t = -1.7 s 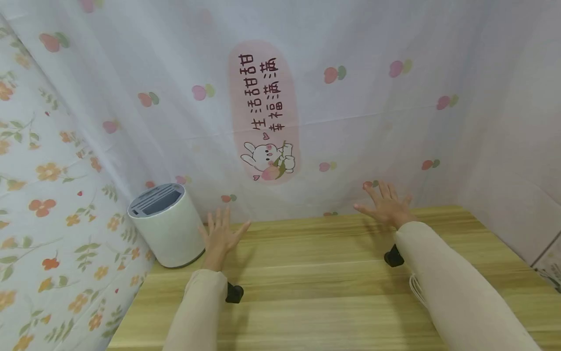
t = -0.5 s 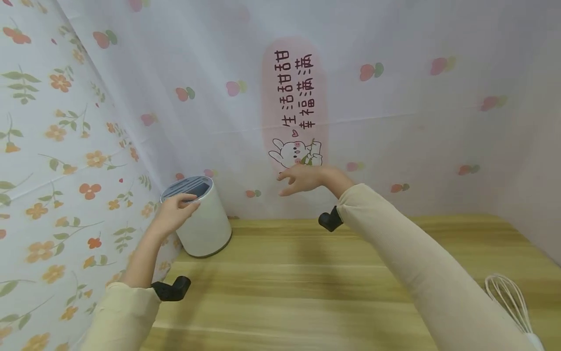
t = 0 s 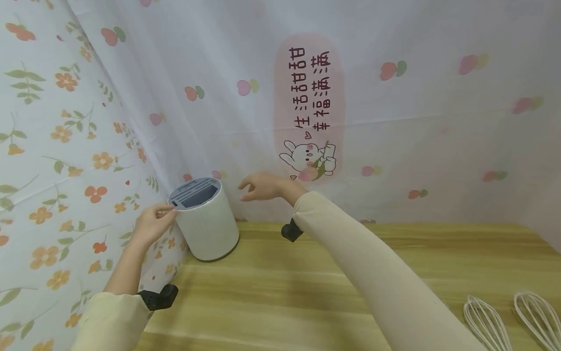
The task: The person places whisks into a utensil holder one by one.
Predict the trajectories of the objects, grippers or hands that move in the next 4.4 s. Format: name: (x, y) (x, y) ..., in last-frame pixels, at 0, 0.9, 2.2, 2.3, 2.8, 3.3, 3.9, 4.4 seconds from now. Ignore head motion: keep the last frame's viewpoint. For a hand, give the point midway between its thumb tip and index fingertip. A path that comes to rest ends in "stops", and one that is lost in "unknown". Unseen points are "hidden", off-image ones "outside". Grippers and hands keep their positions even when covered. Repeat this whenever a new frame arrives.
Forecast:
white utensil holder with gray slotted top: (205, 220) (206, 219) (228, 225) (230, 226) (245, 232) (263, 238) (281, 243) (299, 246)
left hand: (177, 209) (173, 200) (197, 203) (200, 204) (215, 208) (233, 212) (253, 214) (272, 215)
right hand: (242, 194) (215, 190) (239, 195) (242, 197) (258, 202) (277, 207) (299, 213) (319, 215)

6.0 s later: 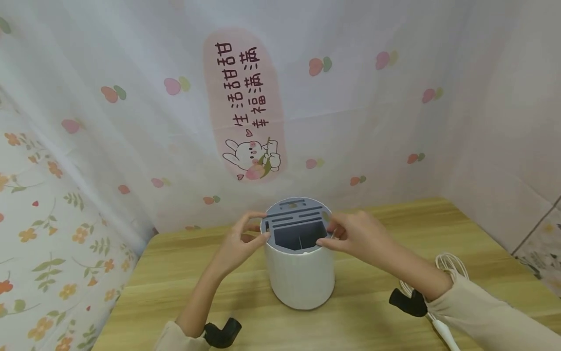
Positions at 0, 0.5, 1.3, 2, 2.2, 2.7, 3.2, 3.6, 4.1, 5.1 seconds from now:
white utensil holder with gray slotted top: (299, 254) (313, 268) (319, 279) stops
white whisk: (437, 323) (437, 323) (437, 323) (437, 323) (437, 323) (437, 323) (441, 324) (440, 324) (440, 324) (429, 291)
left hand: (271, 227) (282, 239) (287, 249) stops
right hand: (329, 242) (345, 260) (366, 258) (424, 275) (436, 287) (462, 326) (462, 343) (461, 345) (460, 346) (440, 307)

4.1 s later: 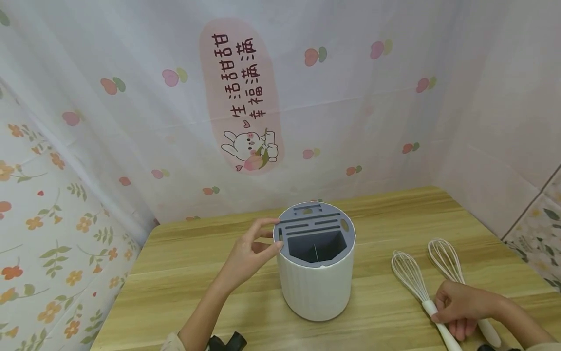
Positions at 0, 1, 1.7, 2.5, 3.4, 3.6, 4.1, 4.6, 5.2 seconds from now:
white whisk: (428, 303) (415, 270) (392, 246) (335, 226) (281, 225) (279, 228) (286, 238) (289, 243) (293, 251)
right hand: (448, 324) (429, 288) (405, 261) (349, 240) (295, 236) (292, 239) (296, 249) (291, 249) (301, 251)

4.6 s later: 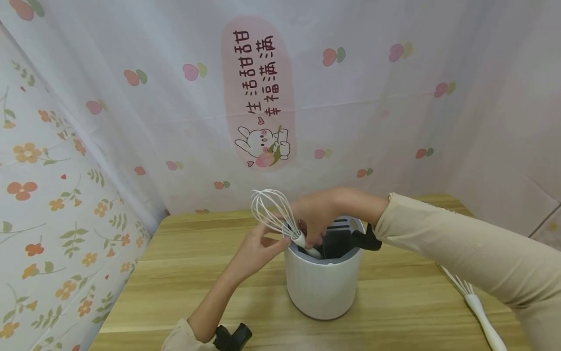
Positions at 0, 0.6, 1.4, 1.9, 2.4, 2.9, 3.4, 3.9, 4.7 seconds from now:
white whisk: (299, 239) (303, 248) (312, 252) stops
right hand: (302, 245) (311, 247) (332, 235) (362, 235) (404, 238) (443, 250) (470, 273) (497, 299) (491, 314)

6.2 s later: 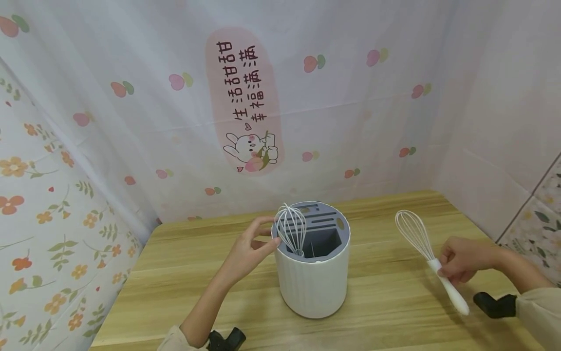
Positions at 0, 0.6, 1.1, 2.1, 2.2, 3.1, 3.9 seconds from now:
white whisk: (435, 263) (410, 250) (387, 245) (322, 217) (316, 214) (318, 228) (314, 240)
right hand: (449, 276) (423, 262) (396, 257) (333, 228) (328, 225) (324, 234) (326, 236)

